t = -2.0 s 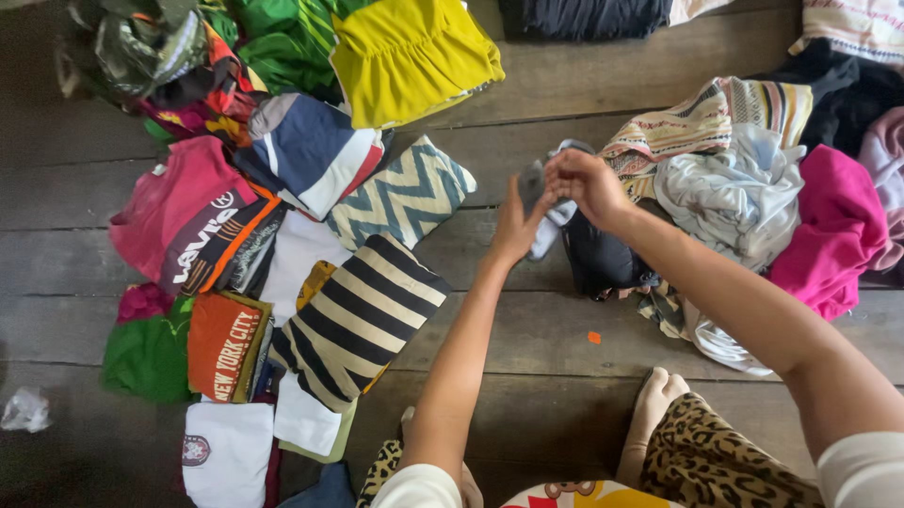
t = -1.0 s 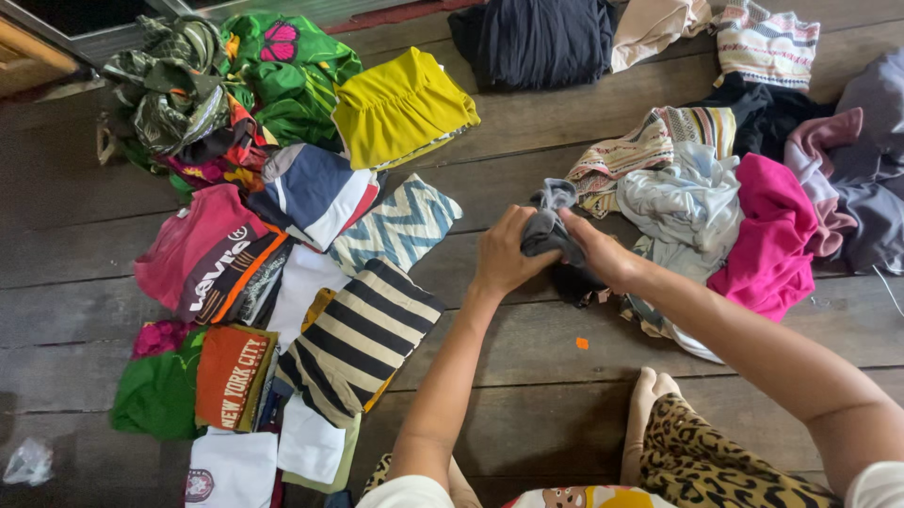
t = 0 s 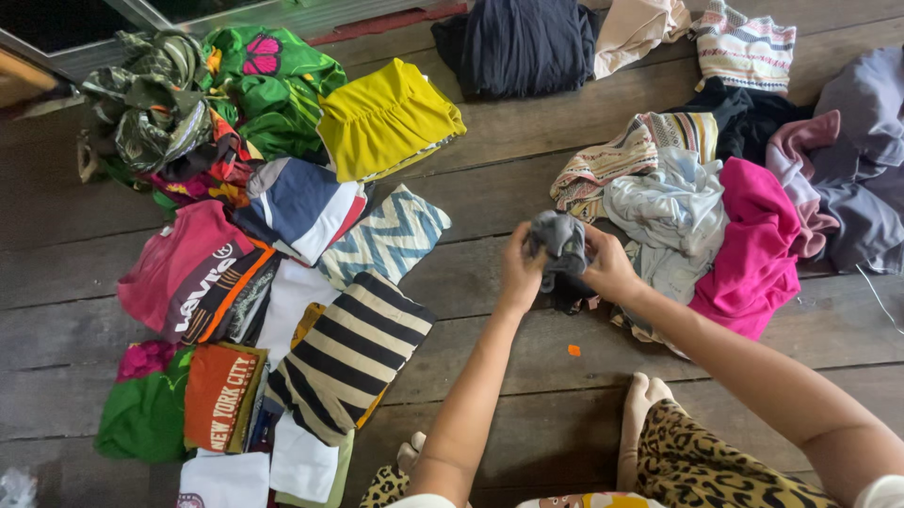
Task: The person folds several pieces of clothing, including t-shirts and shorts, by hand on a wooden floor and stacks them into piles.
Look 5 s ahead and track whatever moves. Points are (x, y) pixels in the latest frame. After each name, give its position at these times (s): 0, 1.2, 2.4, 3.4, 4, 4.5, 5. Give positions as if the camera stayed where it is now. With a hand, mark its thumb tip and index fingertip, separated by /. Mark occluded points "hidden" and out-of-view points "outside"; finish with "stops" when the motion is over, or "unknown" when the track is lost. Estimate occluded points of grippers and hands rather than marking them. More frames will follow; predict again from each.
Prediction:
grey socks: (559, 240) (551, 257) (515, 252) (739, 378) (764, 349) stops
bundle of black bras: (572, 291) (572, 291) (558, 278) (774, 409) (785, 415) stops
bright pink top: (753, 247) (753, 247) (753, 247) (753, 247) (748, 279) (675, 259) (589, 285)
left hand: (556, 242)/(552, 226) (541, 267)/(545, 237) (511, 241)/(489, 239) (751, 369)/(758, 352) (730, 273)/(717, 229) (595, 234)/(574, 215) (611, 235)/(611, 220)
right hand: (562, 263)/(563, 229) (574, 270)/(556, 234) (540, 274)/(540, 229) (783, 421)/(827, 399) (792, 363)/(832, 345) (768, 285)/(769, 283) (616, 330)/(623, 280)

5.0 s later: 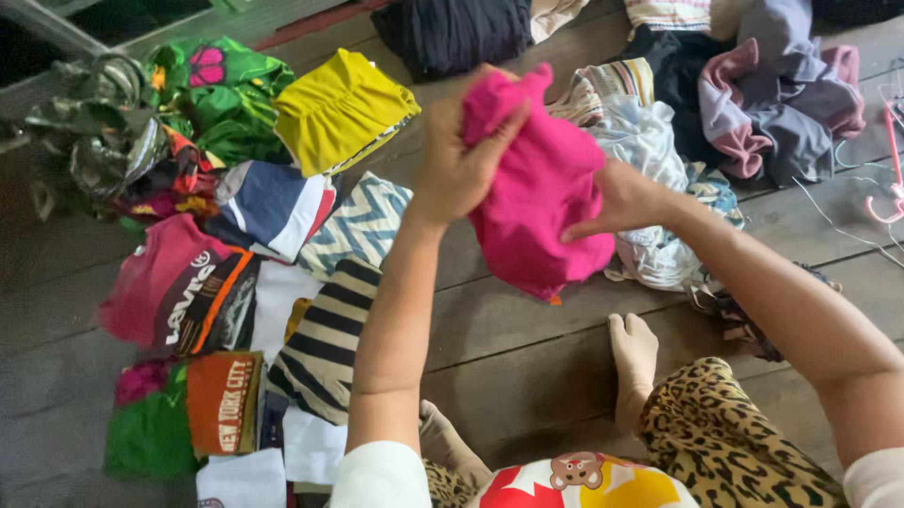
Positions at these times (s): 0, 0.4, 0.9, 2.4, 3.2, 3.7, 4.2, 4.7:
bright pink top: (534, 190) (416, 189) (434, 194) (481, 179) (473, 206) (475, 196) (479, 202) (472, 207)
left hand: (525, 113)/(525, 102) (270, 122)/(265, 117) (331, 185)/(308, 158) (333, 78)/(329, 68) (434, 300)/(438, 299) (412, 261)/(408, 278) (409, 172)/(401, 166) (404, 192)/(402, 191)
right hand: (574, 239)/(574, 194) (588, 107)/(570, 107) (555, 124)/(534, 125) (580, 59)/(575, 51) (567, 248)/(569, 247) (557, 212)/(556, 214) (512, 144)/(517, 136) (523, 172)/(518, 164)

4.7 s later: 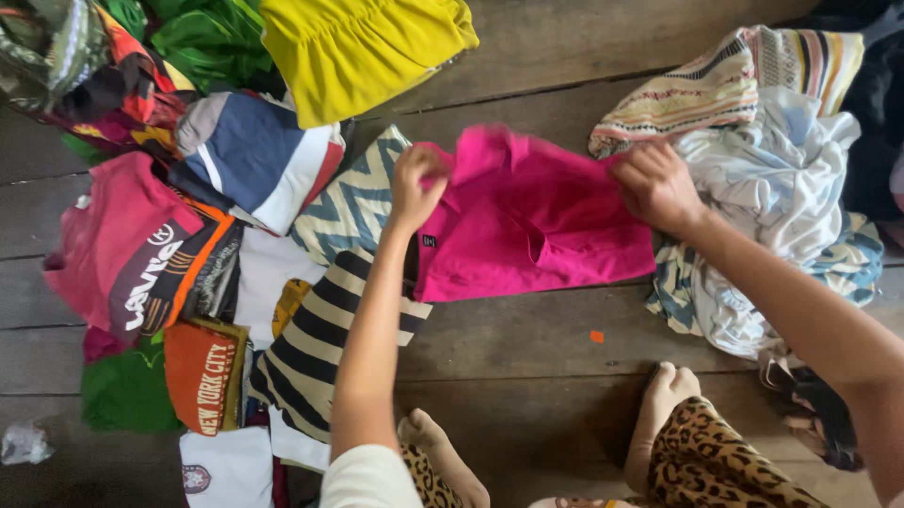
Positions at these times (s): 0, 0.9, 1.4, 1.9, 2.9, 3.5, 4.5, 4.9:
bright pink top: (534, 223) (491, 248) (477, 253) (358, 68) (321, 44) stops
white garment with pale blue print: (770, 190) (770, 190) (770, 190) (770, 190) (770, 190) (742, 222) (478, 349) (417, 385)
left hand: (443, 176)/(440, 175) (447, 250)/(464, 232) (446, 252)/(433, 246) (292, 139)/(310, 107) (406, 110)/(364, 73) (674, 217)/(671, 171) (198, 228)/(204, 210) outside
right hand: (616, 182)/(614, 171) (495, 287)/(489, 259) (507, 266)/(507, 246) (388, 169)/(345, 157) (600, 157)/(596, 135) outside/(880, 192) (700, 254)/(674, 189) (711, 203)/(715, 134)

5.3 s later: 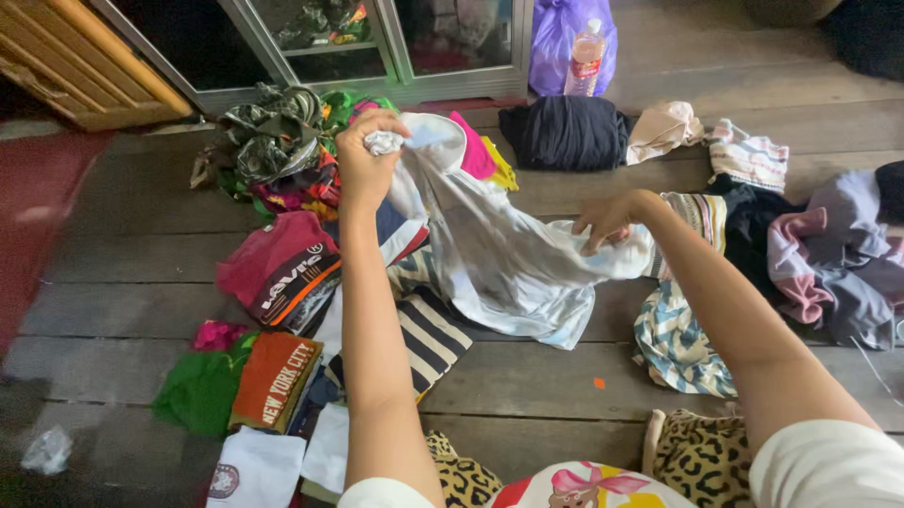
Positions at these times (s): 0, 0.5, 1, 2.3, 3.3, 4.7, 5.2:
white garment with pale blue print: (501, 254) (527, 232) (524, 260) (516, 239) (522, 238) (517, 181) (546, 144)
left hand: (405, 158)/(408, 140) (407, 162)/(409, 157) (467, 141)/(466, 143) (426, 182)/(410, 178) (400, 215)/(383, 202) (410, 133)/(426, 126) (354, 57)/(379, 68)
right hand: (588, 251)/(585, 237) (610, 163)/(605, 105) (525, 236)/(507, 200) (613, 167)/(615, 165) (762, 90)/(717, 93) (617, 156)/(620, 153) (744, 49)/(734, 45)

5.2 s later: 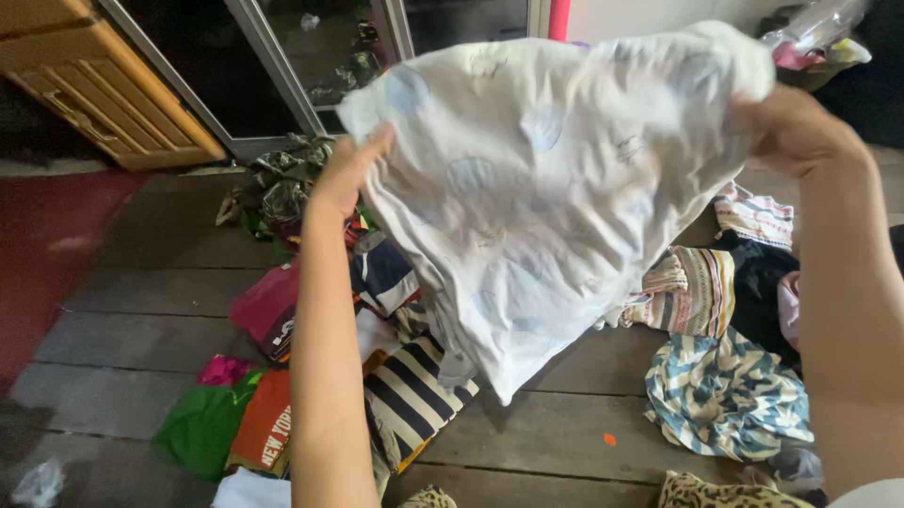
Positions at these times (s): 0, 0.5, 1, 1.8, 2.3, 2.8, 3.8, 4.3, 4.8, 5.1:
white garment with pale blue print: (544, 198) (547, 268) (529, 277) (522, 323) (541, 256) (548, 137) (585, 137) (559, 319) (549, 294) (550, 308)
left hand: (373, 123)/(394, 132) (356, 181)/(364, 189) (360, 210)/(367, 219) (420, 158)/(389, 117) (513, 189)/(504, 147) (402, 76)/(429, 74) (490, 168)/(490, 114) (478, 396)/(489, 396) (491, 307)/(467, 300) (506, 331)/(485, 341)
right hand: (718, 119)/(710, 115) (762, 155)/(768, 140) (748, 177)/(726, 153) (658, 201)/(638, 171) (571, 128)/(568, 114) (701, 40)/(698, 41) (729, 91)/(715, 73) (660, 392)/(637, 379) (591, 289)/(591, 269) (559, 333)/(554, 312)

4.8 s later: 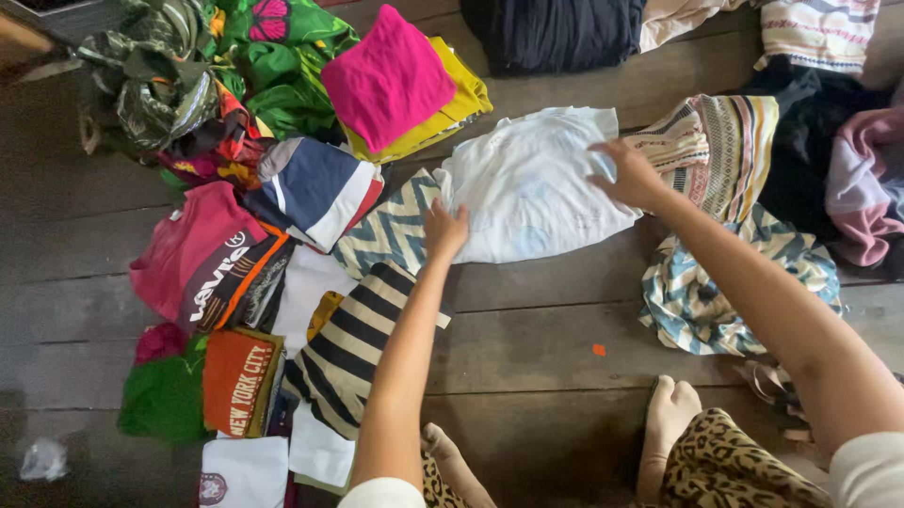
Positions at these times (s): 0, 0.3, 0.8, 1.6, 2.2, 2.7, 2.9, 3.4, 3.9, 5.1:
white garment with pale blue print: (534, 186) (538, 187) (587, 169) (567, 180) (548, 186) (507, 238) (511, 243) (385, 242) (344, 357) (364, 340)
left hand: (464, 208)/(434, 202) (487, 231)/(466, 239) (635, 218)/(619, 177) (540, 277)/(555, 235) (523, 187)/(528, 203) (472, 243)/(477, 260) (507, 258)/(499, 258) (356, 263)/(358, 266) (316, 382)/(306, 380) (313, 373)/(300, 369)
right hand: (588, 181)/(589, 148) (549, 242)/(542, 216) (653, 181)/(619, 183) (587, 248)/(573, 225) (576, 180)/(592, 151) (554, 225)/(556, 225) (542, 243)/(547, 243) (421, 224)/(421, 209) (373, 318)/(377, 316) (391, 298)/(388, 278)

